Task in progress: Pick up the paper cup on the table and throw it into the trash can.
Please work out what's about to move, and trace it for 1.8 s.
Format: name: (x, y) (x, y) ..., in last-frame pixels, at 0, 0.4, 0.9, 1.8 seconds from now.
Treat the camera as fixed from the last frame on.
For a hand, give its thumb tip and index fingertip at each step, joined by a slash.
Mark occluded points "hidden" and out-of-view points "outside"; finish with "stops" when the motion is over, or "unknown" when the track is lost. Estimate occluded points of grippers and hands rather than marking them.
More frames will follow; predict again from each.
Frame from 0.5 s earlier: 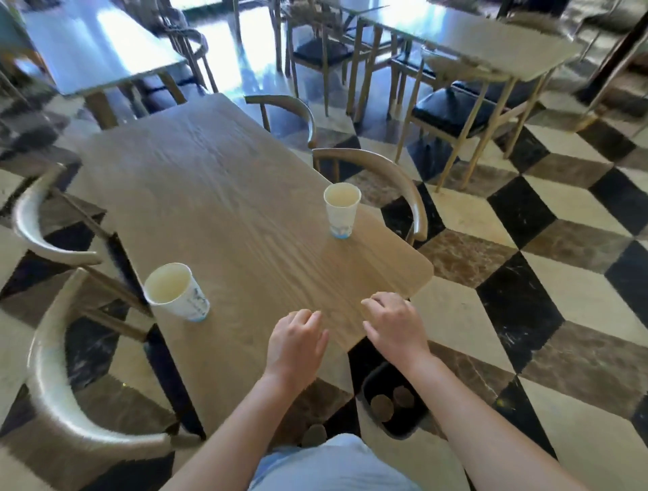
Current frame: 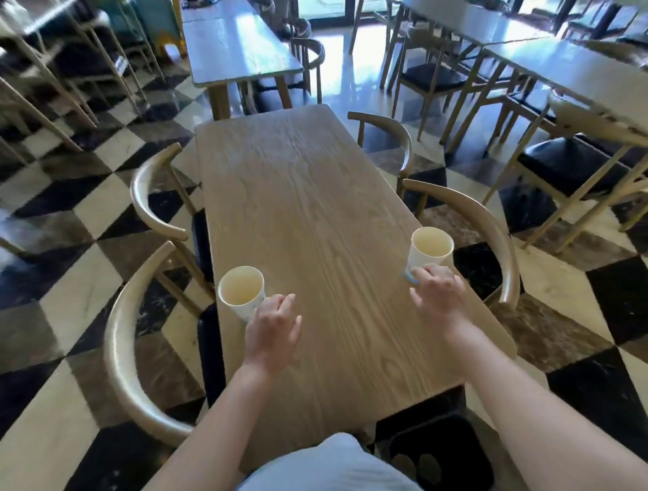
white paper cup: (243, 293) (241, 292) (278, 296) (499, 421)
white paper cup: (427, 253) (426, 251) (419, 271) (554, 463)
left hand: (297, 324)/(291, 303) (256, 323)/(255, 310) (281, 307)/(288, 307) (510, 425)/(519, 428)
right hand: (416, 295)/(418, 280) (421, 269)/(424, 252) (433, 271)/(438, 277) (567, 480)/(570, 475)

